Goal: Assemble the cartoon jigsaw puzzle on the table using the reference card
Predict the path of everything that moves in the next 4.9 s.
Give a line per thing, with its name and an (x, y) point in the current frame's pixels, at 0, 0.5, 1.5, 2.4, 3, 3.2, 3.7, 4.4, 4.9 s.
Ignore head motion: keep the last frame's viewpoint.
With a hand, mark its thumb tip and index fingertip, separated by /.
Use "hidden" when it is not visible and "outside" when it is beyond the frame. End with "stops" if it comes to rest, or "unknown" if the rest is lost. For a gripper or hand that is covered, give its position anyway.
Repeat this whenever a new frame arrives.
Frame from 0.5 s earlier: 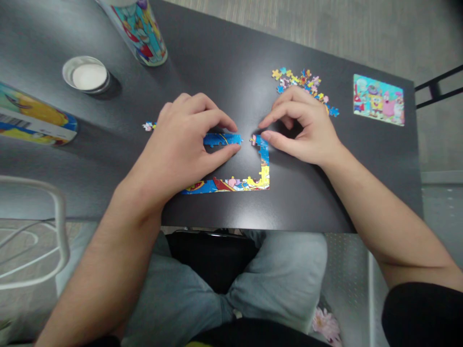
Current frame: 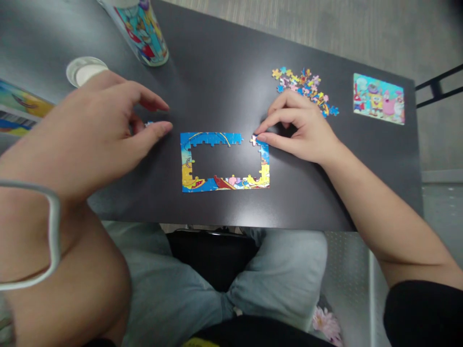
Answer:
blue and white puzzle edge piece: (149, 124) (152, 127) (165, 130) (211, 136) (237, 139) (238, 140) (244, 140) stops
left hand: (164, 124)/(165, 107) (153, 136)/(148, 126) (163, 133)/(161, 130) (237, 141)/(228, 128) (241, 146)/(234, 140) (242, 146)/(234, 140) (247, 146)/(234, 141) (249, 146)/(235, 143) (252, 147)/(236, 144)
right hand: (251, 145)/(256, 137) (256, 142)/(258, 137) (254, 136)/(257, 128) (248, 139)/(249, 138) (249, 139)/(245, 134) (251, 143)/(246, 136) (248, 153)/(258, 135) (252, 156)/(260, 141) (251, 151)/(259, 135)

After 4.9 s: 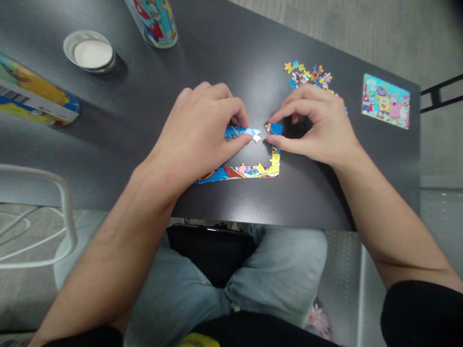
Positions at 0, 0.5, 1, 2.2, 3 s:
blue and white puzzle edge piece: (256, 136) (258, 134) (259, 134) (263, 129) (263, 129)
partly assembled jigsaw border: (237, 153) (239, 155) (239, 155) (244, 147) (244, 147)
left hand: (262, 141)/(245, 137) (265, 142)/(246, 137) (257, 138)/(247, 134) (206, 120)/(199, 110) (206, 157)/(212, 126)
right hand: (259, 146)/(268, 130) (260, 144)/(268, 131) (260, 143)/(266, 131) (273, 119)/(266, 114) (270, 163)/(268, 139)

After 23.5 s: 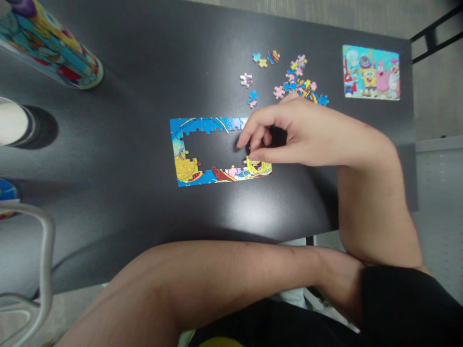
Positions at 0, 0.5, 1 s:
left hand: (328, 258)/(335, 262) (330, 287)/(349, 288) (332, 252)/(348, 265)

